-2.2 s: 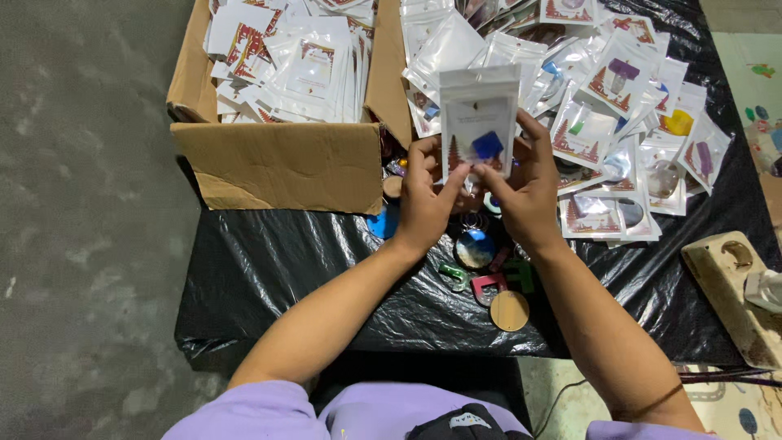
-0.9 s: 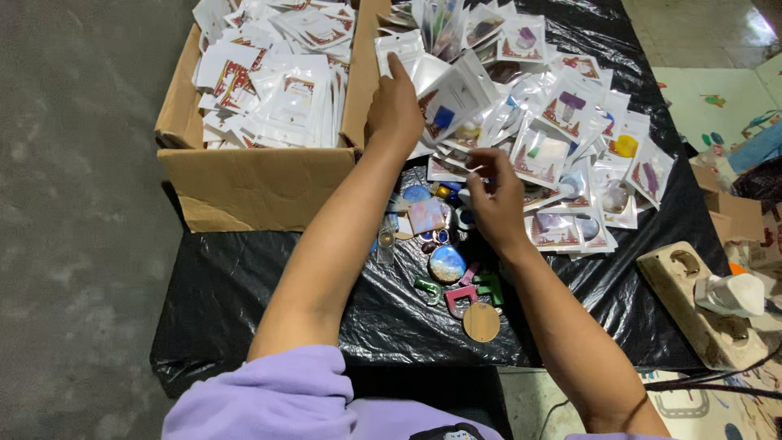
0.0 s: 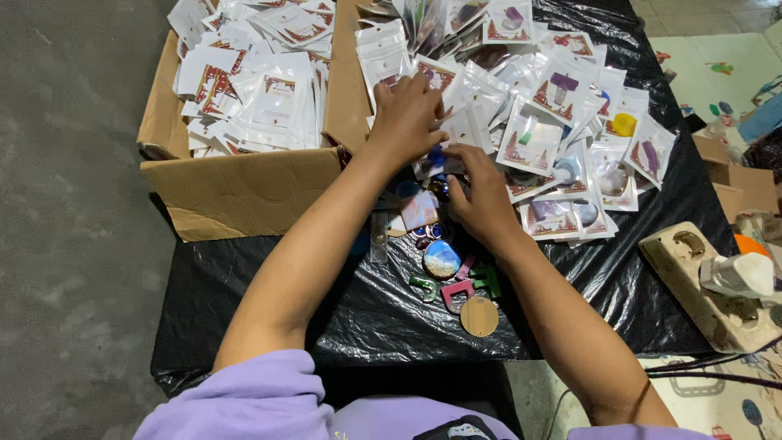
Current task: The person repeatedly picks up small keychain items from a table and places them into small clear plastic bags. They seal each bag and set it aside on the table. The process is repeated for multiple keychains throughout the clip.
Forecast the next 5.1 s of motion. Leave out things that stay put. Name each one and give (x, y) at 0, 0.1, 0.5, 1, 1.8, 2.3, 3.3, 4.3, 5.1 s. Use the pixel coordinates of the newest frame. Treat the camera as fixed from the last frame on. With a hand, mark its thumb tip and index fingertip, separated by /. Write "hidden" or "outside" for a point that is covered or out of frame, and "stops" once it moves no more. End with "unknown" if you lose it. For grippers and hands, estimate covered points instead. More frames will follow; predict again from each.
clear bag with blue block keychain: (455, 132) (450, 137) (423, 61) (451, 73) stops
clear zip bag with printed card: (276, 98) (276, 98) (276, 98) (276, 98) (276, 98) (250, 45) (418, 176) (418, 187) (403, 180)
clear bag with purple and yellow letter keychain: hidden hidden (468, 119) (468, 119) (470, 138) (473, 134) (464, 148) stops
left hand: (446, 138)/(437, 116) (437, 117)/(436, 124) (405, 44)/(392, 49) (367, 8)/outside (287, 130)/(234, 108) (226, 52)/(216, 46) (445, 198)/(382, 136) (429, 205)/(411, 142) (423, 192)/(409, 143)
right hand: (452, 179)/(444, 151) (451, 179)/(444, 152) (459, 171)/(452, 146) (444, 185)/(441, 155) (449, 181)/(444, 169) (450, 188)/(443, 164) (435, 203)/(440, 190) (444, 170)/(440, 170) (435, 201)/(435, 186)

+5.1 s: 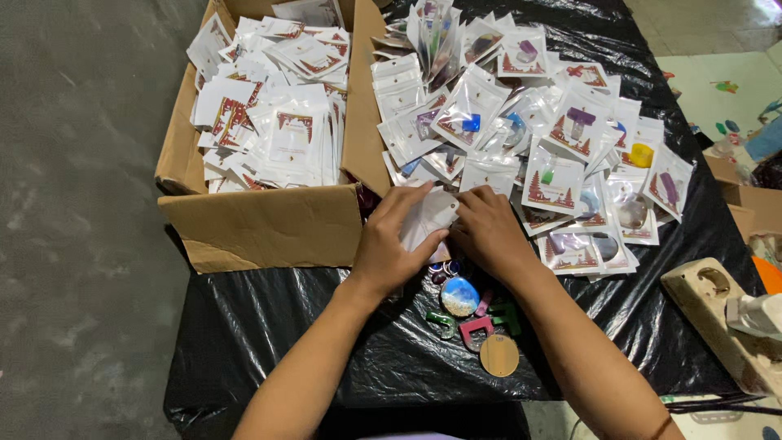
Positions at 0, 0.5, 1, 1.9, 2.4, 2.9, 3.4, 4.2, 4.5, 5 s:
clear zip bag with printed card: (426, 220) (423, 219) (422, 220) (430, 219) (433, 224) (434, 225) (433, 224) (448, 247) stops
blue bar keychain: hidden hidden hidden (478, 189) (435, 228) (435, 233) (438, 240) (443, 251) (442, 261) (443, 258)
left hand: (446, 233)/(433, 183) (441, 224)/(421, 173) (442, 227)/(420, 172) (448, 236)/(430, 185) (448, 242)/(440, 187) (451, 242)/(441, 186) (442, 245)/(441, 186) (443, 220)/(445, 215) (441, 218)/(443, 219) (427, 223)/(431, 206)
right hand: (453, 233)/(453, 218) (442, 236)/(446, 204) (440, 247)/(448, 235) (470, 199)/(484, 182) (457, 220)/(444, 223) (451, 227)/(444, 219) (447, 228)/(450, 233) (449, 216)/(453, 212) (454, 214)/(447, 213) (485, 212)/(465, 221)

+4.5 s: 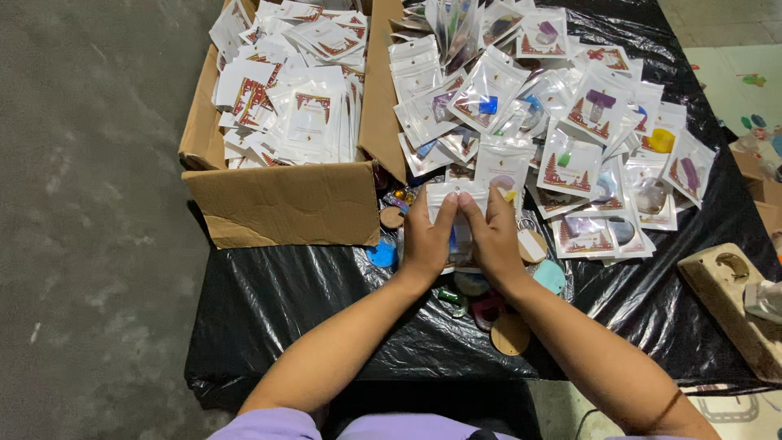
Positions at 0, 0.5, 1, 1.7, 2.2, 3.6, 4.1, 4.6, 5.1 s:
clear zip bag with printed card: (458, 226) (458, 227) (429, 195) (458, 77) (417, 85) stops
blue bar keychain: (455, 238) (454, 237) (426, 205) (448, 86) (413, 89) stops
clear zip bag with printed card: (309, 116) (309, 116) (309, 116) (309, 116) (309, 116) (402, 115) (456, 211) (439, 198) (446, 197)
left hand: (455, 196)/(456, 197) (441, 201)/(444, 186) (410, 179)/(417, 168) (455, 121)/(449, 124) (411, 45)/(382, 38) (397, 103)/(377, 76) (463, 196)/(438, 154) (483, 209)/(405, 159) (481, 207)/(414, 155)
right hand: (467, 192)/(460, 191) (498, 192)/(477, 200) (446, 211)/(464, 175) (536, 165)/(553, 151) (541, 165)/(554, 151) (526, 166)/(533, 152) (463, 210)/(459, 209) (458, 221)/(461, 217) (459, 222)/(476, 223)

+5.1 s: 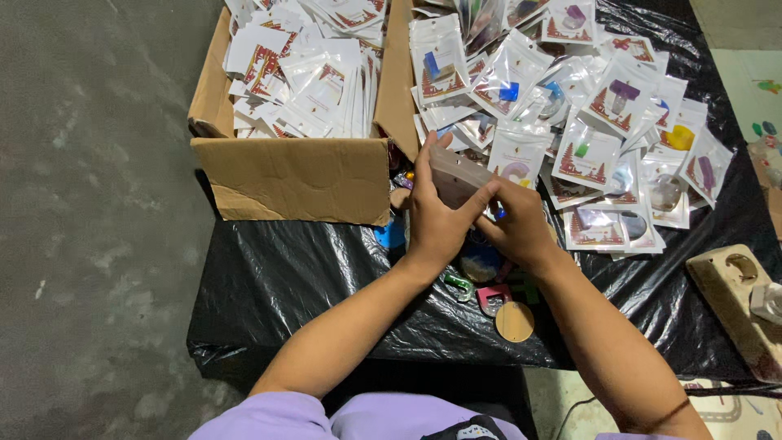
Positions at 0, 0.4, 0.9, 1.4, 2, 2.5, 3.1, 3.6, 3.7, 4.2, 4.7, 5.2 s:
clear zip bag with printed card: (459, 178) (459, 180) (490, 196) (467, 193) (471, 188) (439, 163) (449, 173) (459, 175) (461, 178) (466, 189) (464, 183) (470, 185)
pink marbled square keychain: (443, 225) (443, 225) (443, 225) (443, 225) (443, 225) (443, 225) (446, 228) (504, 162) (489, 174) (484, 188) (477, 179) (462, 192)
left hand: (497, 189)/(431, 133) (494, 186)/(442, 133) (501, 223)/(491, 146) (475, 221)/(476, 158) (479, 207)/(486, 163) (468, 179)/(452, 126) (476, 196)/(466, 139) (480, 200)/(467, 143) (477, 205)/(467, 144) (478, 220)/(477, 162) (481, 208)/(474, 149) (482, 209)/(479, 151)
right hand: (469, 206)/(486, 208) (472, 206)/(482, 204) (508, 200)/(485, 193) (462, 211)/(480, 200) (469, 192)/(454, 196) (448, 240)/(455, 202) (449, 249)/(462, 215) (514, 165)/(533, 144) (504, 171)/(520, 150) (495, 184)/(508, 164) (516, 160)/(510, 170) (501, 169)/(483, 188)

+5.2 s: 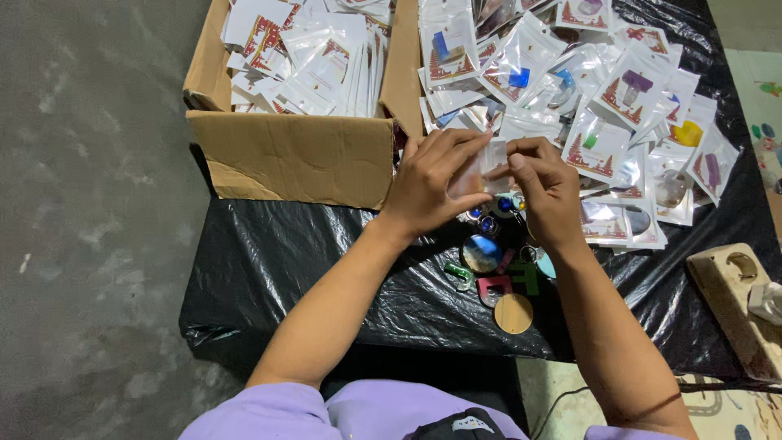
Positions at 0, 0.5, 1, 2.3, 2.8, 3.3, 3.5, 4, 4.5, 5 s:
clear zip bag with printed card: (479, 171) (485, 179) (485, 179) (483, 197) (483, 199) (471, 143) (491, 116) (477, 25) (476, 41) (476, 41)
pink marbled square keychain: (469, 178) (478, 187) (476, 197) (481, 219) (481, 221) (476, 163) (492, 137) (479, 40) (478, 54) (478, 54)
left hand: (489, 197)/(490, 136) (499, 204)/(501, 145) (485, 196)/(480, 128) (477, 159)/(474, 179) (461, 159)/(465, 191) (469, 161)/(452, 147) (481, 157)/(465, 134) (493, 16)/(432, 27) outside (320, 98)/(280, 52)
right hand: (512, 156)/(492, 176) (496, 171)/(479, 187) (483, 172)/(490, 154) (497, 159)/(497, 173) (521, 156)/(503, 181) (501, 166)/(517, 152) (519, 147)/(537, 136) (545, 149)/(561, 133) (546, 148)/(558, 134) (551, 152)/(558, 138)

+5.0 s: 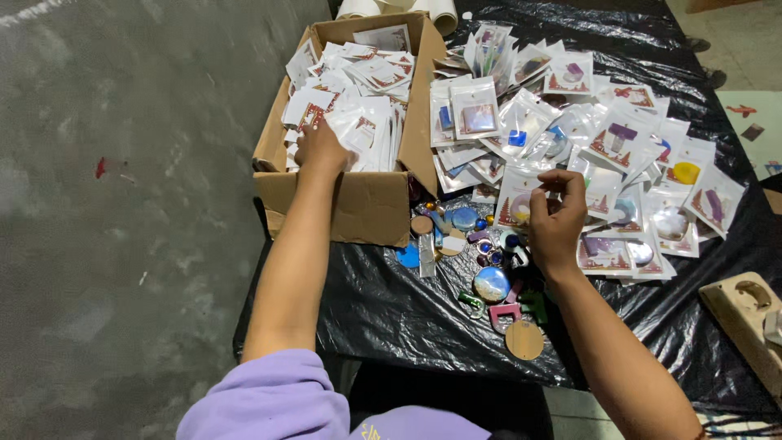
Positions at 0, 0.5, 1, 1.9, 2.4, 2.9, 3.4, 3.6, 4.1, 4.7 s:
clear zip bag with printed card: (354, 134) (328, 99) (466, 213) (455, 207) (467, 212) (472, 223) (462, 213) (452, 203) (406, 174) (427, 182)
left hand: (354, 159)/(324, 127) (327, 120)/(320, 116) (473, 213)/(469, 194) (489, 214)/(437, 162) (489, 227)/(460, 167) (469, 242)/(477, 182) (469, 232)/(470, 186) (468, 215)/(457, 168) (422, 183)/(399, 149) (450, 195)/(425, 155)
right hand: (540, 191)/(544, 180) (541, 192)/(543, 184) (492, 203)/(495, 188) (475, 224)/(478, 227) (495, 213)/(491, 188) (461, 228)/(462, 217) (478, 208)/(464, 202) (480, 215)/(475, 182) (453, 244)/(441, 225) (464, 254)/(453, 229)

